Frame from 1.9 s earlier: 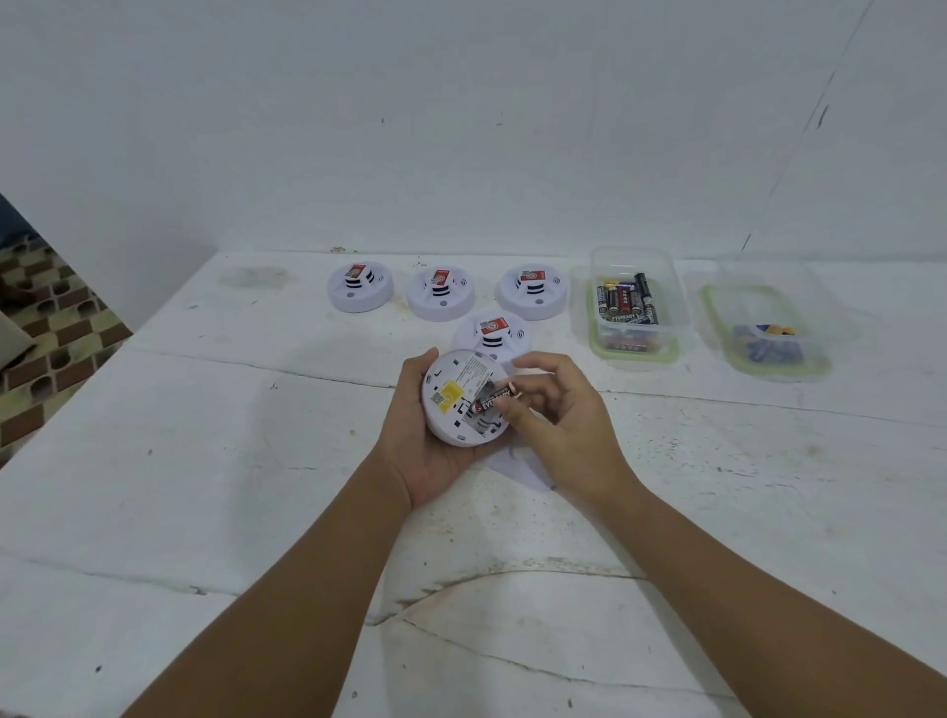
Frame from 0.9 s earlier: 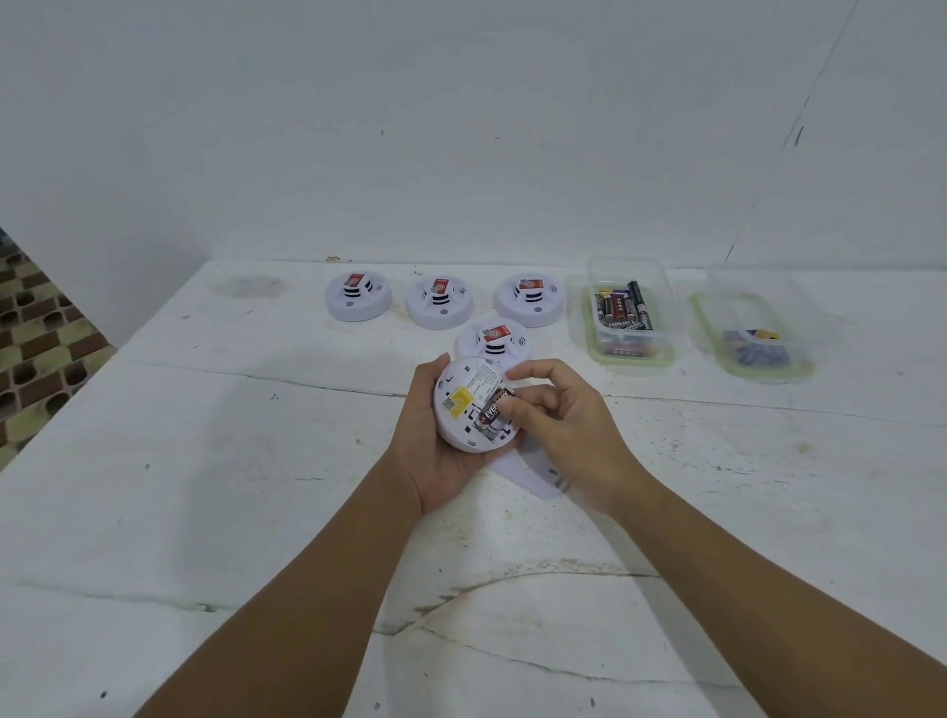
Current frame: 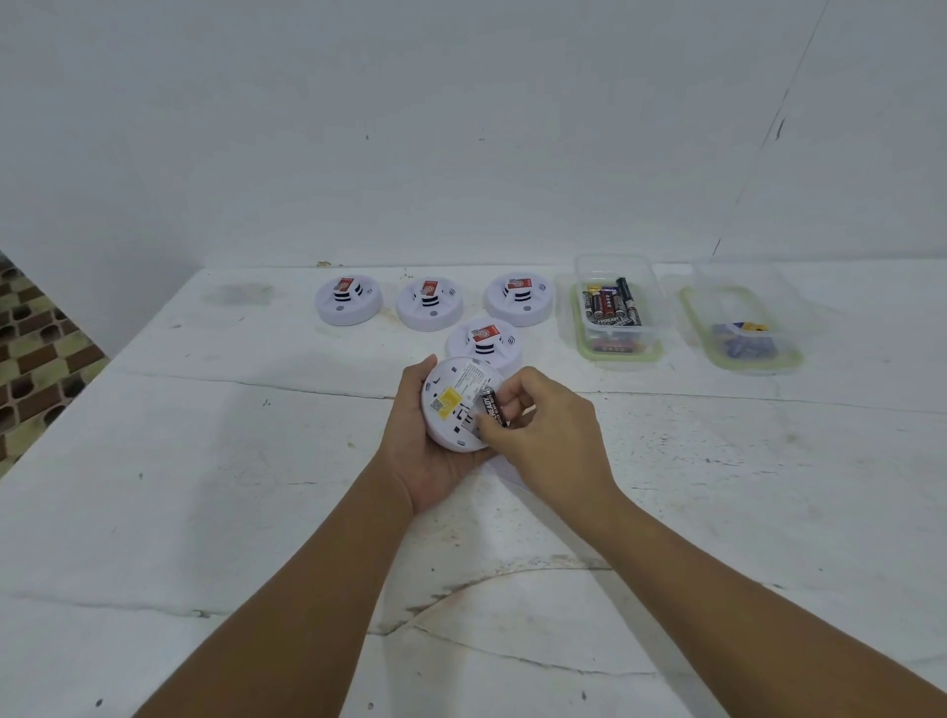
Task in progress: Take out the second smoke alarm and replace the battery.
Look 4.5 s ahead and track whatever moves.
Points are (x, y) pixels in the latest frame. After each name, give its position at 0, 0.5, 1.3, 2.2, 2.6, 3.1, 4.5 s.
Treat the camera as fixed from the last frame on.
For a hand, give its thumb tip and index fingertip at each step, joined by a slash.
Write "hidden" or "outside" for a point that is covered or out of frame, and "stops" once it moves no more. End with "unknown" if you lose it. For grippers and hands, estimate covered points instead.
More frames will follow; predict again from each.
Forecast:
black AA battery: (493, 409) (494, 407) (490, 393) (514, 391) (501, 393) (511, 400) (501, 401)
right hand: (475, 413)/(500, 410) (476, 423)/(506, 405) (499, 405)/(492, 392) (517, 397)/(497, 370) (512, 391)/(490, 384) (528, 404)/(504, 388) (519, 394)/(500, 400)

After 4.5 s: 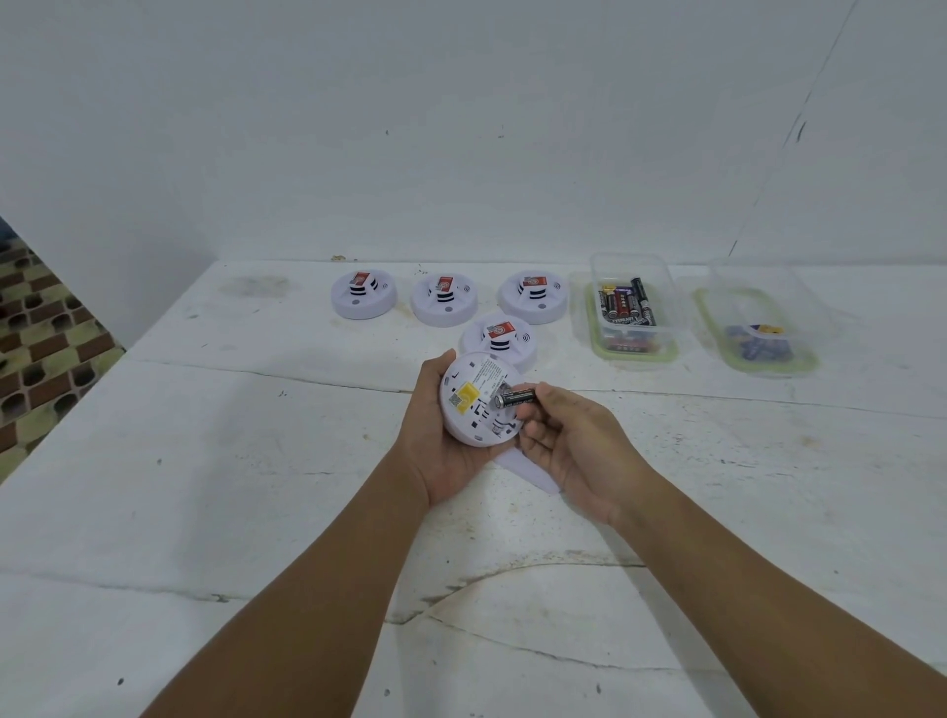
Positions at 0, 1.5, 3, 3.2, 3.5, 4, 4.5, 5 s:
black AA battery: (518, 397) (515, 396) (504, 409) (510, 399) (513, 408) (517, 411) (516, 409) (506, 410)
right hand: (536, 390)/(517, 395) (533, 398)/(512, 392) (510, 426)/(505, 401) (516, 418)/(514, 396) (529, 397)/(516, 401) (531, 376)/(523, 424) (528, 371)/(525, 421) (519, 411)/(508, 398)

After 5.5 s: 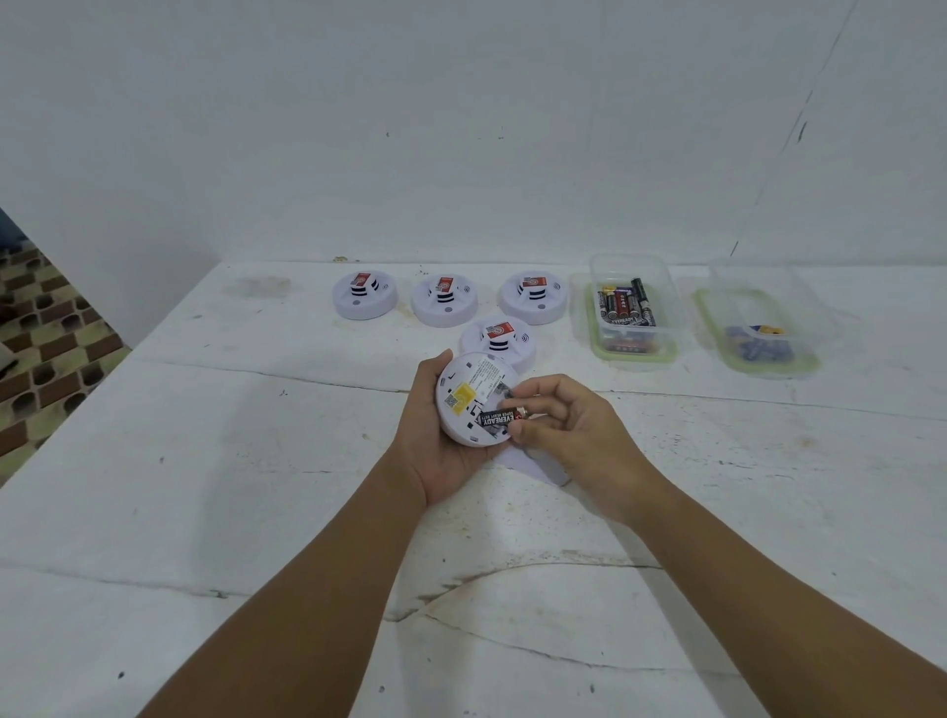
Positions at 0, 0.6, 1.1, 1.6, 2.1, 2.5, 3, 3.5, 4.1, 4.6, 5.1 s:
black AA battery: (503, 416) (510, 413) (511, 418) (505, 412) (510, 418) (511, 414) (501, 412) (521, 392) (510, 414) (508, 402) (507, 411)
right hand: (515, 434)/(516, 400) (518, 430)/(540, 371) (521, 437)/(543, 373) (523, 419)/(513, 403) (529, 392)/(518, 422) (524, 382)/(520, 425) (514, 424)/(508, 404) (523, 405)/(530, 365) (498, 413)/(502, 397) (492, 423)/(515, 395) (506, 410)/(509, 394)

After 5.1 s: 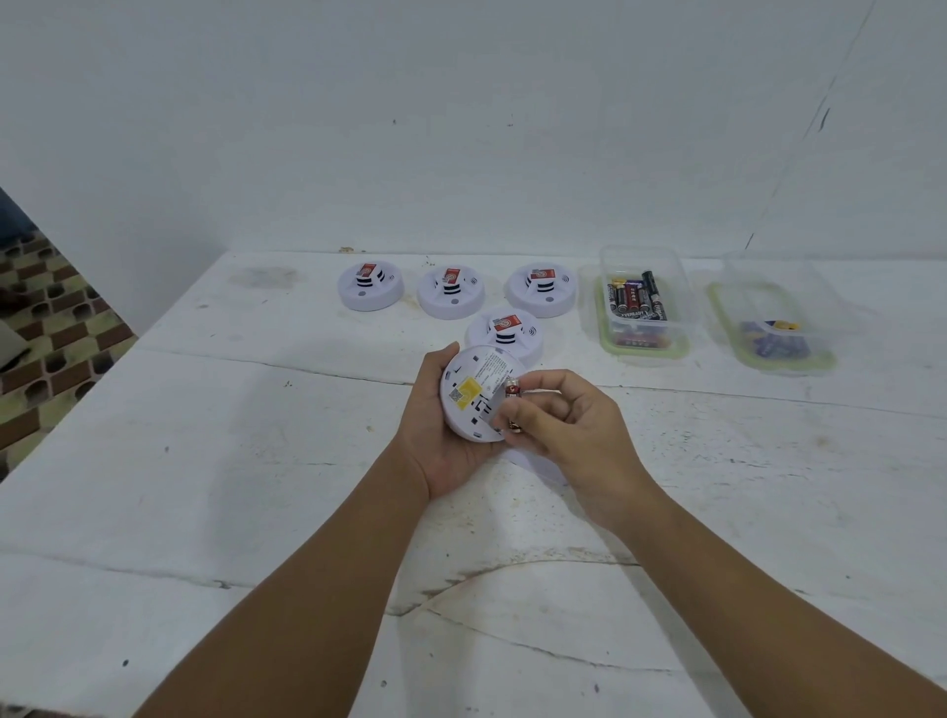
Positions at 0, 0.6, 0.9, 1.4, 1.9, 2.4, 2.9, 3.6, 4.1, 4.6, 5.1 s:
round white smoke alarm: (482, 392) (482, 394) (484, 393) (485, 392) (485, 393) (487, 393) (485, 386) (548, 350) (541, 358) (472, 398) (470, 400)
black AA battery: (513, 406) (513, 399) (515, 395) (504, 404) (496, 402) (499, 396) (495, 392) (559, 357) (551, 365) (482, 407) (479, 408)
black AA battery: hidden hidden hidden hidden hidden hidden hidden hidden (628, 270) (509, 363) (508, 371)
left hand: (470, 349)/(521, 366) (467, 350)/(516, 376) (471, 349)/(519, 363) (473, 350)/(519, 369) (467, 347)/(520, 369) (471, 353)/(525, 367) (463, 343)/(508, 355) (536, 305)/(575, 324) (531, 307)/(565, 324) (451, 352)/(506, 368) (447, 357)/(508, 374)
right hand: (512, 405)/(516, 388) (523, 393)/(498, 385) (518, 391)/(518, 371) (505, 417)/(513, 406) (494, 426)/(490, 403) (479, 417)/(517, 371) (535, 372)/(538, 371) (667, 308)/(629, 319) (628, 272)/(618, 270) (515, 366)/(511, 335) (516, 374)/(519, 349)

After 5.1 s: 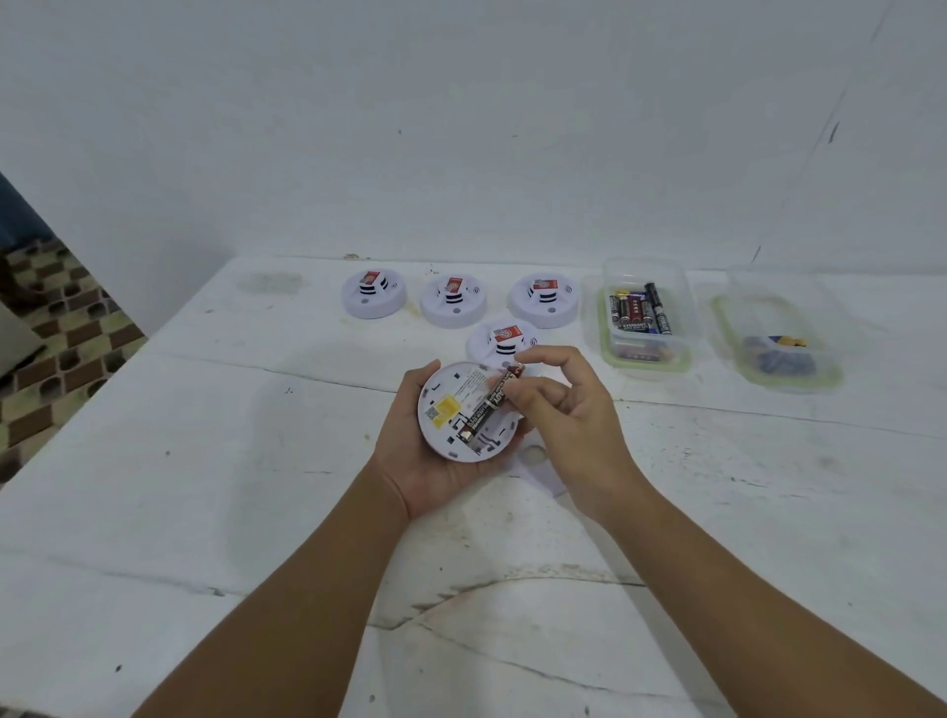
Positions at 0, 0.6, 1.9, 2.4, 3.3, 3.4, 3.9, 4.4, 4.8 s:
black AA battery: (505, 385) (531, 394) (527, 421) (530, 412) (494, 425) (492, 425) (491, 421) (478, 413) hidden
white plastic mounting plate: (539, 462) (539, 462) (539, 462) (539, 462) (539, 462) (539, 462) (539, 462) (549, 428) (481, 402)
left hand: (445, 369)/(506, 387) (454, 364)/(511, 383) (450, 364)/(507, 382) (452, 363)/(505, 381) (457, 366)/(510, 388) (454, 365)/(508, 386) (450, 365)/(501, 382) (432, 363)/(486, 375) (460, 364)/(509, 375)
right hand: (513, 388)/(517, 363) (536, 395)/(538, 373) (522, 425)/(515, 408) (529, 413)/(526, 387) (489, 427)/(507, 423) (490, 425)/(505, 418) (520, 440)/(535, 399) (531, 459)/(564, 405) (468, 437)/(496, 369)

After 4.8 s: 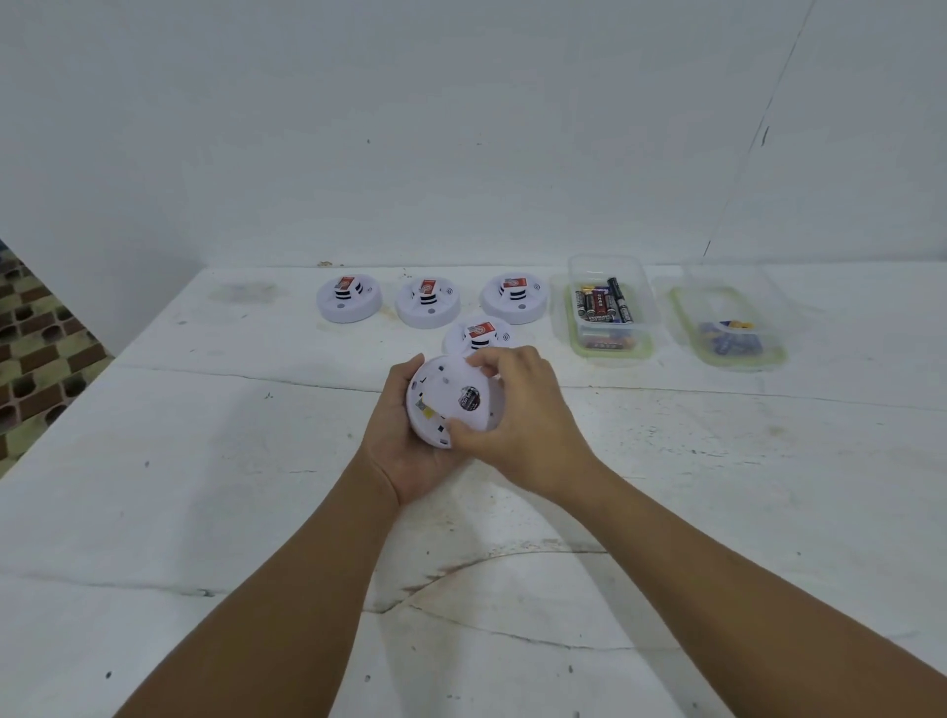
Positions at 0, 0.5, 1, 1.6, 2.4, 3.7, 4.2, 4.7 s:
round white smoke alarm: (448, 401) (453, 395) (453, 379) (444, 386) (454, 388) (462, 410) (472, 417) (472, 418)
white plastic mounting plate: (459, 394) (455, 384) (463, 372) (461, 384) hidden hidden hidden hidden
left hand: (437, 358)/(485, 367) (436, 347)/(484, 354) (439, 328)/(485, 339) (437, 328)/(483, 340) (453, 326)/(440, 341) (431, 405)/(434, 390) (439, 405)/(450, 389) (435, 409)/(445, 393)
right hand: (448, 425)/(472, 361) (445, 412)/(464, 351) (454, 398)/(474, 340) (451, 408)/(468, 359) (465, 382)/(448, 359) (467, 451)/(469, 383) (477, 455)/(481, 386) (477, 453)/(481, 379)

